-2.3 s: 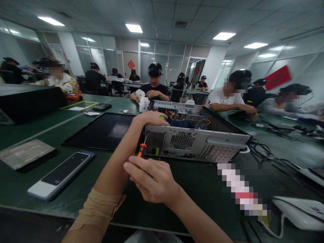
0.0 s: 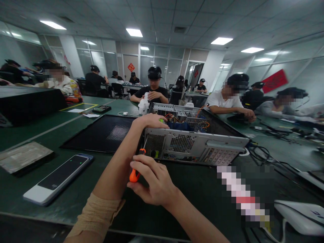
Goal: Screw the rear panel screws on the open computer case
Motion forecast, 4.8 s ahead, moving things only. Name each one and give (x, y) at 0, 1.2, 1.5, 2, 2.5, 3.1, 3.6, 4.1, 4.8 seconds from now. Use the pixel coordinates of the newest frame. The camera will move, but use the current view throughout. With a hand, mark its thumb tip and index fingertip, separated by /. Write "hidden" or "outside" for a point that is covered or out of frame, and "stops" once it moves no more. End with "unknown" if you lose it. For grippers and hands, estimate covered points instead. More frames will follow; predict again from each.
orange and black screwdriver: (139, 161) (141, 160) (140, 162) (167, 159) (166, 160) (162, 173) (257, 213) (291, 164) (143, 186)
left hand: (170, 128)/(167, 121) (170, 128)/(167, 121) (170, 128)/(166, 121) (169, 127)/(165, 121) (164, 120)/(164, 119) (142, 137)/(143, 125) (151, 165)/(153, 165) (158, 173)/(161, 170) (150, 168)/(150, 170)
right hand: (129, 186)/(131, 165) (133, 186)/(134, 166) (133, 188)/(133, 168) (164, 158)/(161, 157) (158, 162)/(163, 163) (158, 176)/(157, 172) (239, 225)/(241, 216) (304, 205)/(268, 185) (134, 194)/(139, 181)

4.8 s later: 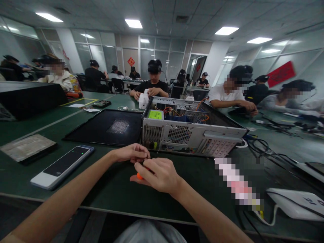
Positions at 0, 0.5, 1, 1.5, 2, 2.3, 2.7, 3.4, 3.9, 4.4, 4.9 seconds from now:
orange and black screwdriver: (141, 173) (136, 180) (135, 179) (134, 179) (133, 178) (135, 171) (133, 172) (132, 172) stops
small metal screw: hidden (147, 155) (143, 155) (140, 156) (137, 154) (137, 151) (138, 149) (142, 146) (143, 143) hidden hidden
left hand: (148, 157)/(148, 160) (147, 154)/(144, 159) (143, 154)/(142, 157) (140, 158)/(142, 159) (140, 153)/(141, 155) (138, 149)/(139, 151) (138, 148)/(140, 149) (142, 146)/(145, 148) (143, 142)/(146, 147) (140, 140)/(145, 152) (141, 150)/(140, 154)
right hand: (132, 180)/(137, 168) (119, 200)/(120, 189) (119, 205)/(121, 193) (120, 205)/(120, 198) (121, 203)/(120, 200) (126, 190)/(125, 188) (119, 205)/(123, 189) (116, 205)/(119, 189) stops

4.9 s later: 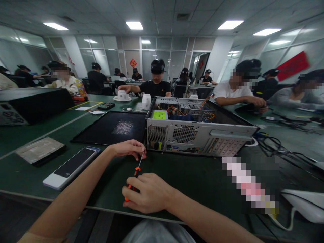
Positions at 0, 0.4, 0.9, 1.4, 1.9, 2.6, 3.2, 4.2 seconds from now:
orange and black screwdriver: (136, 173) (138, 171) (141, 166) (140, 166) (140, 166) (139, 166) (139, 166) (141, 165)
left hand: (145, 151)/(145, 155) (136, 137)/(136, 136) (174, 111)/(170, 106) (172, 118)/(166, 111) (173, 119)/(165, 114) (174, 120)/(166, 113) (172, 121)/(167, 113) (173, 120)/(165, 112)
right hand: (122, 207)/(125, 192) (123, 201)/(127, 187) (126, 193)/(129, 180) (127, 191)/(130, 179) (130, 191)/(130, 177) (129, 192)/(129, 182) stops

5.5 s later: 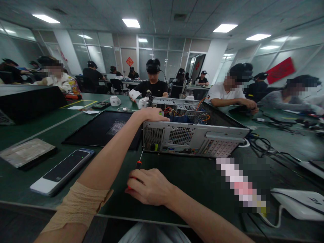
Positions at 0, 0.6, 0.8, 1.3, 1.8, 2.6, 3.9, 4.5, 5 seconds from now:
right hand: (125, 191)/(128, 185) (129, 189)/(128, 182) (128, 190)/(126, 181) (130, 189)/(127, 182) (130, 190)/(126, 182) (123, 191)/(126, 180) (130, 196)/(132, 177) (126, 200)/(130, 183) (128, 193)/(131, 179)

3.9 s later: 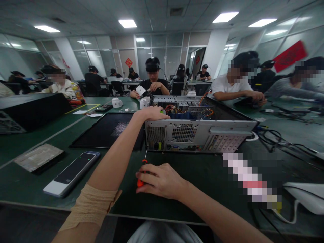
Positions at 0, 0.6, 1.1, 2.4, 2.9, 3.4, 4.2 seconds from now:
left hand: (171, 118)/(163, 111) (171, 118)/(164, 111) (171, 118)/(163, 110) (164, 109)/(167, 106) (158, 95)/(167, 96) (172, 115)/(164, 112) (171, 118)/(164, 110)
right hand: (136, 195)/(137, 177) (134, 199)/(136, 182) (135, 192)/(137, 179) (135, 191)/(136, 177) (137, 188)/(133, 181) (134, 193)/(137, 179) (135, 192)/(136, 172)

